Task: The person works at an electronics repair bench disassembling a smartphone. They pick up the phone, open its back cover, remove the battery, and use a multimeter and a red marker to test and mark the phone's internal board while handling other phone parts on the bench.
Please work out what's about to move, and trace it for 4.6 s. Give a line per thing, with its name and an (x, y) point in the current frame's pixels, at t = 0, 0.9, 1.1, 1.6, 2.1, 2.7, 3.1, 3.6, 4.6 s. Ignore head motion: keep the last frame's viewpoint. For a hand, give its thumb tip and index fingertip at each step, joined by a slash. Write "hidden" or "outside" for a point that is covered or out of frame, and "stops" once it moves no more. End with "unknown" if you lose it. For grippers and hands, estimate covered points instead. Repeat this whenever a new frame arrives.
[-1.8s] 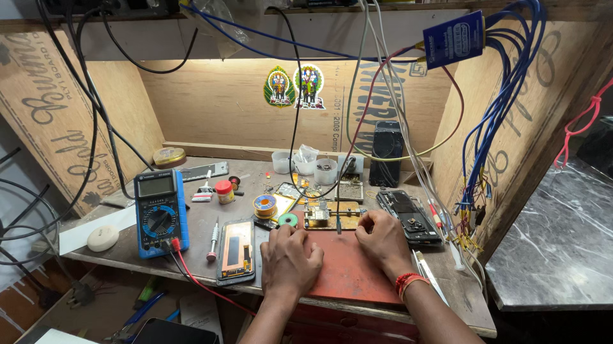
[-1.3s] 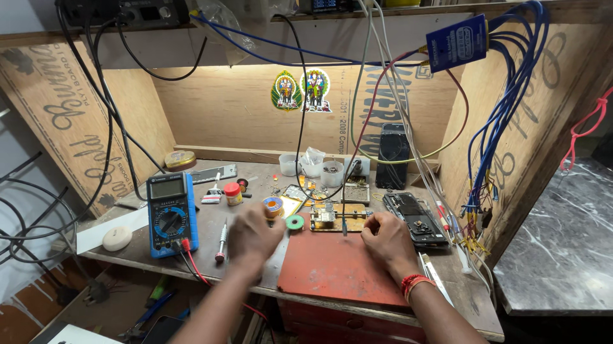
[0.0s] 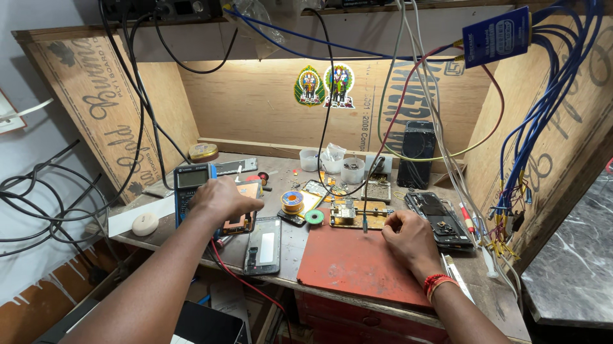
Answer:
phone display panel with copper backing: (243, 205) (263, 250) (264, 251) (259, 243) (259, 249) (258, 257) (253, 254) (266, 239) (236, 196)
dark grey phone back housing: (262, 247) (262, 247) (268, 238) (263, 239) (272, 220) (272, 239) (264, 240) stops
left hand: (259, 209)/(233, 201) (283, 244)/(256, 234) (284, 245)/(256, 235) (274, 216)/(269, 228) (262, 200)/(280, 216) (275, 253)/(254, 237) (270, 251)/(248, 233) (271, 236)/(259, 231) (233, 203)/(233, 199)

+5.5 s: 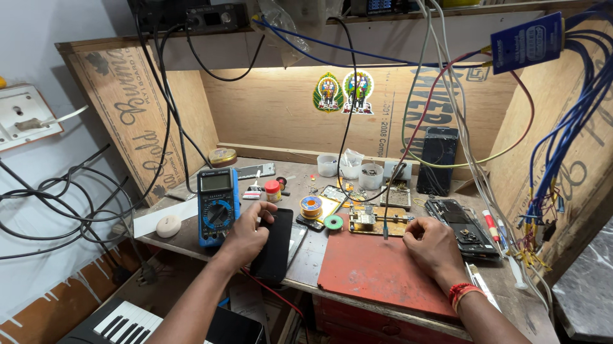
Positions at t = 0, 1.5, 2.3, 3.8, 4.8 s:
phone display panel with copper backing: (274, 245) (266, 227) (285, 236) (274, 232) (267, 236)
left hand: (262, 232)/(274, 212) (272, 220)/(272, 217) (290, 250)/(280, 246) (281, 246)/(259, 234) (341, 250)/(334, 234)

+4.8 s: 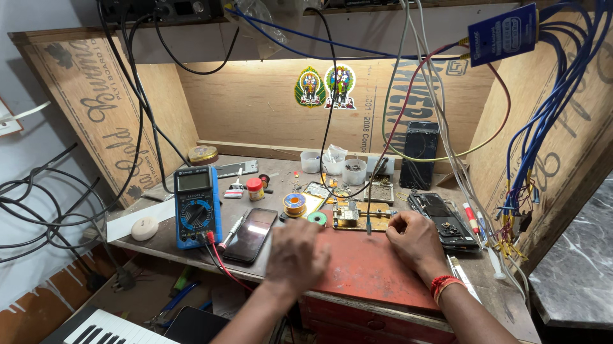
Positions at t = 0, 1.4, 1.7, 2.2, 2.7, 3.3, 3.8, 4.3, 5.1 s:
small green wire spool: (317, 219) (317, 219) (317, 219) (323, 208) (316, 210) (310, 214) (310, 212) (310, 211) (316, 208)
opened phone with yellow battery: (310, 203) (310, 203) (310, 203) (310, 203) (310, 203) (310, 203) (310, 203) (301, 199) (288, 197)
left hand: (326, 247)/(319, 231) (357, 237)/(346, 248) (355, 234)/(346, 243) (329, 225)/(326, 215) (320, 222)/(317, 215) (315, 225)/(297, 208) (311, 226)/(307, 198) (300, 221)/(293, 197) (314, 225)/(307, 216)

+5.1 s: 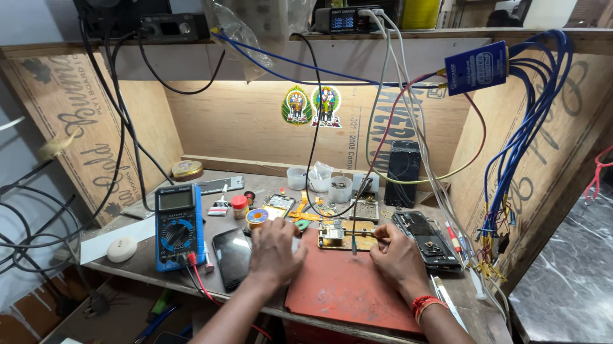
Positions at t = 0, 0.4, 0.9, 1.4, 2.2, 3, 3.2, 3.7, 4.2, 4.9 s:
small green wire spool: (302, 225) (290, 219) (274, 211) (260, 215) stops
PCB holder with circuit board: (347, 235) (347, 234) (346, 235) (346, 234) (341, 235) (331, 232) stops
left hand: (300, 242)/(293, 233) (299, 234)/(299, 224) (265, 213)/(266, 206) (255, 218)/(260, 216) (327, 257)/(307, 237) (321, 252)/(315, 249) (321, 252)/(316, 246) (322, 254)/(318, 248) stops
right hand: (374, 243)/(377, 234) (374, 243)/(377, 234) (375, 243)/(377, 235) (373, 243)/(377, 234) (370, 246)/(372, 235) (373, 247)/(363, 235) (373, 248)/(361, 235) (375, 248)/(361, 234) (377, 245)/(375, 236) (370, 248)/(360, 244)

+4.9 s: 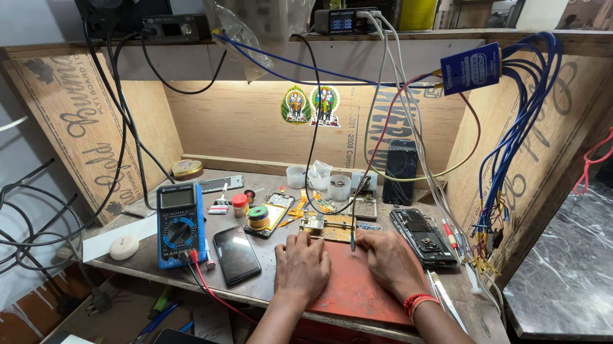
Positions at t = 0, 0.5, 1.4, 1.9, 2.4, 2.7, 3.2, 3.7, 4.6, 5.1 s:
black disassembled phone chassis: (423, 237) (423, 237) (423, 237) (420, 243) (410, 231) (412, 222) (423, 232) (425, 233) (419, 231) (425, 226)
right hand: (368, 245)/(359, 242) (369, 247)/(363, 241) (369, 246)/(370, 244) (413, 240)/(394, 230) (415, 231)/(413, 225) (407, 228)/(423, 221) (415, 230)/(431, 223) (414, 230)/(432, 224) (411, 237)/(430, 220) (413, 230)/(442, 210)

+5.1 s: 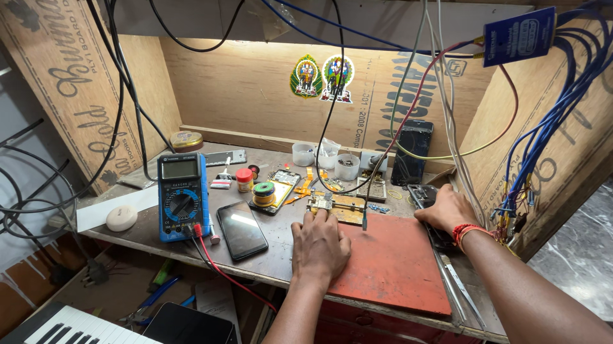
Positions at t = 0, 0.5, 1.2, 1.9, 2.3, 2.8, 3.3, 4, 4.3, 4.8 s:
PCB holder with circuit board: (337, 207) (337, 208) (334, 209) (325, 208) stops
black smartphone: (411, 157) (411, 157) (411, 157) (411, 157) (411, 157) (411, 157) (410, 156) (424, 145) (410, 194) (374, 252)
left hand: (340, 233)/(334, 231) (340, 233)/(334, 229) (339, 236)/(330, 229) (331, 238)/(320, 228) (333, 239)/(320, 229) (331, 239)/(317, 229) (328, 241)/(314, 230) (330, 239)/(316, 228) (330, 235)/(315, 225) (322, 225)/(317, 208)
right hand: (417, 214)/(447, 195) (419, 214)/(447, 195) (415, 294)/(434, 268) (404, 279)/(423, 250) (406, 278)/(421, 252) (394, 232)/(413, 221) (390, 157)/(420, 145) (401, 148)/(431, 146) (429, 178)/(403, 177) (403, 244)/(356, 240)

